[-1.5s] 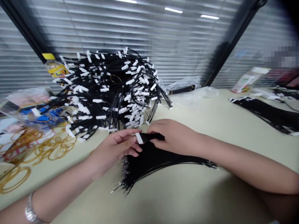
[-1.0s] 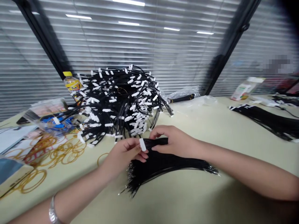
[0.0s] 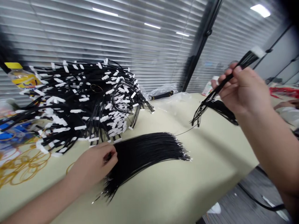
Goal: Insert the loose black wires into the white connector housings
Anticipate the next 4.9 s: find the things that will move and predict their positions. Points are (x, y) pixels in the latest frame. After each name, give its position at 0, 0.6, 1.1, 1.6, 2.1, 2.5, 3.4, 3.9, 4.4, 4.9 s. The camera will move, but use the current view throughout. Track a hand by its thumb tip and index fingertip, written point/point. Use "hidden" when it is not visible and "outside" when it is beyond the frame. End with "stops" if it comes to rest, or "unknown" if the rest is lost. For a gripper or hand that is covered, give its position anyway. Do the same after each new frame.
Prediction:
black wire harness with white connector: (220, 87) (215, 84) (185, 134) (144, 138) (130, 129) (131, 131) (131, 132) (130, 132) (131, 131) (133, 132)
single black wire with metal terminal: hidden hidden hidden hidden hidden hidden hidden hidden (123, 153) (133, 143)
left hand: (117, 155)/(113, 159) (182, 141)/(176, 136) (168, 130)/(167, 126) (133, 143)/(131, 144) (118, 134)/(117, 134) (119, 134)/(119, 134) (118, 134)/(118, 134) (118, 134)/(118, 135) (118, 134)/(118, 133) (120, 135)/(120, 135)
right hand: (230, 70)/(233, 67) (232, 64)/(231, 60) (179, 138)/(185, 143) (139, 140)/(139, 140) (122, 160)/(123, 162) (120, 159)/(121, 162) (119, 161)/(119, 161) (118, 157)/(119, 159) (119, 154)/(117, 157) (125, 146)/(127, 150)

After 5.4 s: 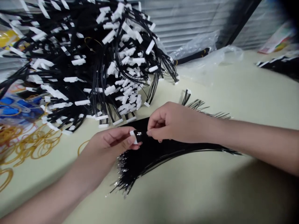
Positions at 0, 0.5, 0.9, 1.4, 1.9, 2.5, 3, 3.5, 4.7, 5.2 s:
single black wire with metal terminal: (146, 133) (145, 136) (144, 136) (143, 136) (143, 137) (144, 137) (153, 133) (142, 136) (141, 137) (151, 134)
left hand: (138, 139)/(134, 131) (138, 144)/(136, 136) (138, 143)/(138, 138) stops
right hand: (151, 134)/(154, 140) (153, 136)/(159, 144) (150, 138)/(155, 142) (150, 137)/(156, 144) (152, 138)/(157, 144) (152, 137)/(157, 144) (151, 135)/(153, 141) (147, 134)/(150, 141) stops

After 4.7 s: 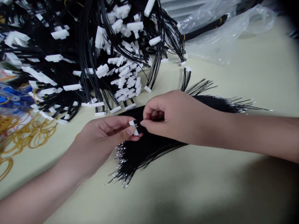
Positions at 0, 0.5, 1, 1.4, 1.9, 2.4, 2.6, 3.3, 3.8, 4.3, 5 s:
black wire harness with white connector: (141, 126) (141, 126) (140, 127) (142, 126) (142, 127) (142, 127) (142, 127) (142, 126) (142, 126) (157, 115) (144, 124)
single black wire with metal terminal: (140, 124) (153, 121) (140, 126) (142, 122) (142, 123) (141, 123) (139, 124) (142, 125) (141, 126) hidden hidden
right hand: (145, 122)/(149, 127) (147, 123)/(150, 128) (144, 124)/(146, 130) (149, 121)/(150, 126) (146, 121)/(153, 126) (145, 120)/(153, 127) (149, 124)/(152, 130) (149, 124)/(152, 129) (151, 125)/(155, 132) (150, 117)/(148, 116) (156, 114)/(148, 121)

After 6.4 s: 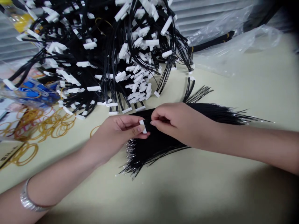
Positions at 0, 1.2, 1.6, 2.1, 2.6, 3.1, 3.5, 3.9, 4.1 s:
black wire harness with white connector: (152, 124) (169, 116) (156, 122) (156, 122) (155, 121) (155, 120) (153, 120) (168, 114) (168, 114)
single black wire with metal terminal: hidden (157, 159) (157, 125) (157, 123) (156, 124) (156, 125) (153, 126) hidden hidden
right hand: (156, 122)/(159, 127) (172, 150)/(170, 154) (166, 124)/(171, 130) (165, 124)/(168, 127) (165, 124)/(168, 128) (164, 124)/(166, 127) (159, 124)/(160, 126) (157, 152)/(156, 156) (156, 153)/(156, 157)

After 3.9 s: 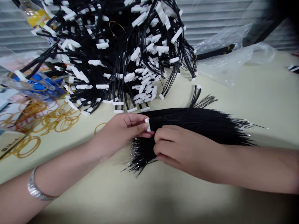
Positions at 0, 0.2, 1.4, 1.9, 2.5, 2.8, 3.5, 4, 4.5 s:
black wire harness with white connector: (174, 116) (174, 116) (171, 117) (171, 117) (171, 117) (171, 117) (160, 120) (174, 115) (170, 114)
single black wire with metal terminal: (155, 159) (156, 160) (172, 119) (173, 119) (173, 118) (173, 117) (158, 125) hidden hidden
single black wire with metal terminal: hidden hidden hidden hidden hidden hidden hidden (152, 163) (166, 135)
right hand: (162, 152)/(160, 155) (161, 152)/(160, 156) (179, 116)/(182, 121) (179, 117)/(183, 121) (181, 117)/(186, 123) (180, 116)/(185, 122) (162, 124)/(163, 129) (156, 161)/(156, 164) (172, 133)/(175, 139)

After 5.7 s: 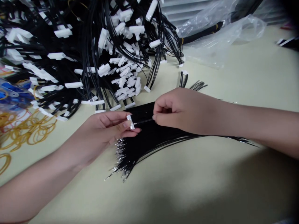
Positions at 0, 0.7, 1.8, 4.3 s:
black wire harness with white connector: (149, 114) (149, 115) (140, 118) hidden
single black wire with metal terminal: (150, 120) (150, 121) (139, 124) hidden
left hand: (135, 124)/(134, 119) (135, 125)/(134, 118) (137, 123)/(138, 120) (145, 153)/(156, 121)
right hand: (156, 118)/(164, 126) (157, 120)/(162, 125) (144, 123)/(149, 130) unknown

